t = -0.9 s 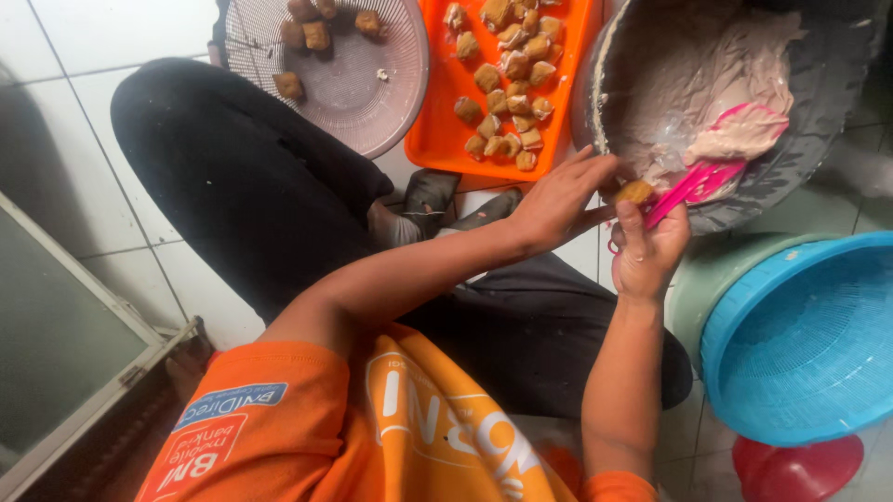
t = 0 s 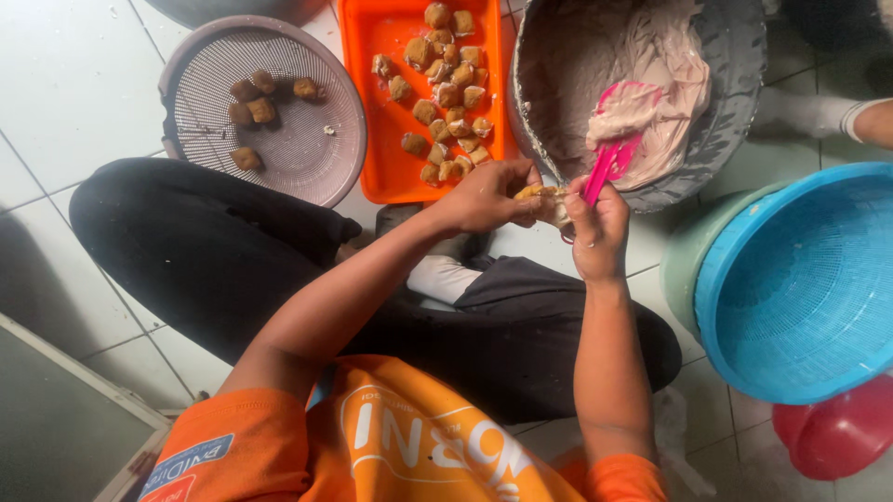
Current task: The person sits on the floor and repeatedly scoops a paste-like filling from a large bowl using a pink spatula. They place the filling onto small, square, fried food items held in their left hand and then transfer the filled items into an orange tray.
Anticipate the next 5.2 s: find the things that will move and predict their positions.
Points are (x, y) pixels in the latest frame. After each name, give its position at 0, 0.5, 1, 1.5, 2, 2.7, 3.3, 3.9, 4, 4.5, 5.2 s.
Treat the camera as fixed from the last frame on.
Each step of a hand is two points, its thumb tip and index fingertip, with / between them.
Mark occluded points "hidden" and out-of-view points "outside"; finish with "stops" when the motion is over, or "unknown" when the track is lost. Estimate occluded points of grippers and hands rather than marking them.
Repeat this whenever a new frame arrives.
pink spatula: (608, 158) (587, 152) (593, 154) (580, 162) (629, 154) (574, 100) (533, 93) (637, 133) (637, 145) (657, 178) (640, 192)
fried tofu cube: (541, 199) (545, 138) (566, 134) (535, 121) (415, 131) hidden hidden hidden hidden hidden hidden
fried tofu cube: (262, 110) (262, 110) (262, 110) (262, 110) (262, 110) (262, 110) (262, 110) (262, 110) (262, 110) (374, 148) (555, 208)
left hand: (540, 200)/(534, 193) (551, 147)/(553, 128) (559, 169)/(559, 120) (528, 140)/(532, 98) (424, 118)/(426, 123) (292, 125)/(270, 124) (315, 128)/(288, 120) (340, 130)/(314, 126) (342, 130)/(322, 125) (293, 112)/(275, 95) (573, 219)/(574, 202)
right hand: (572, 194)/(569, 194) (582, 180)/(559, 195) (592, 183)/(598, 164) (585, 193)/(590, 174) (611, 186)/(595, 177) (582, 140)/(582, 127) (531, 124)/(523, 109) (635, 154)/(637, 151) (639, 162)/(635, 163) (656, 197)/(649, 189) (594, 206)/(599, 202)

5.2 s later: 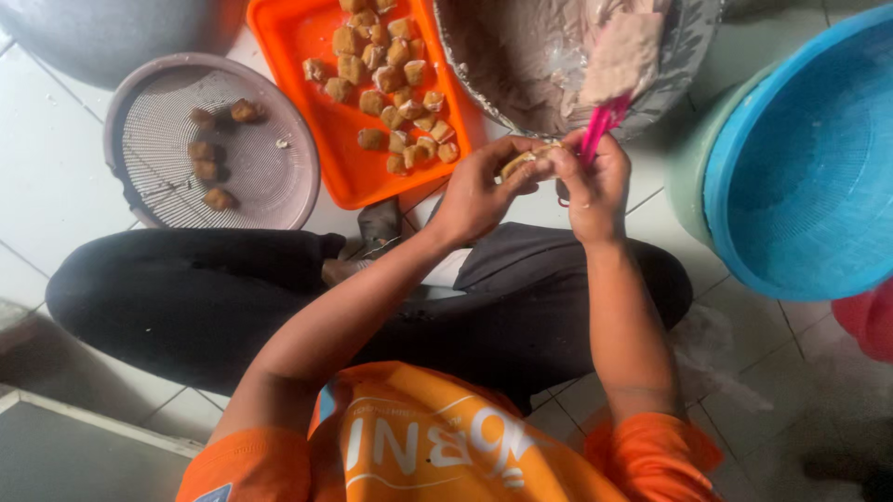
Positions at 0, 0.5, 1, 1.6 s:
pink spatula: (603, 120) (572, 110) (584, 112) (587, 80)
fried tofu cube: (523, 162) (533, 77) (536, 90) (363, 97)
left hand: (538, 171)/(537, 151) (530, 82)/(535, 58) (549, 128)/(516, 37) (367, 76)/(363, 69)
right hand: (557, 150)/(563, 143) (578, 142)/(559, 132) (596, 145)/(603, 120) (588, 132)/(580, 116)

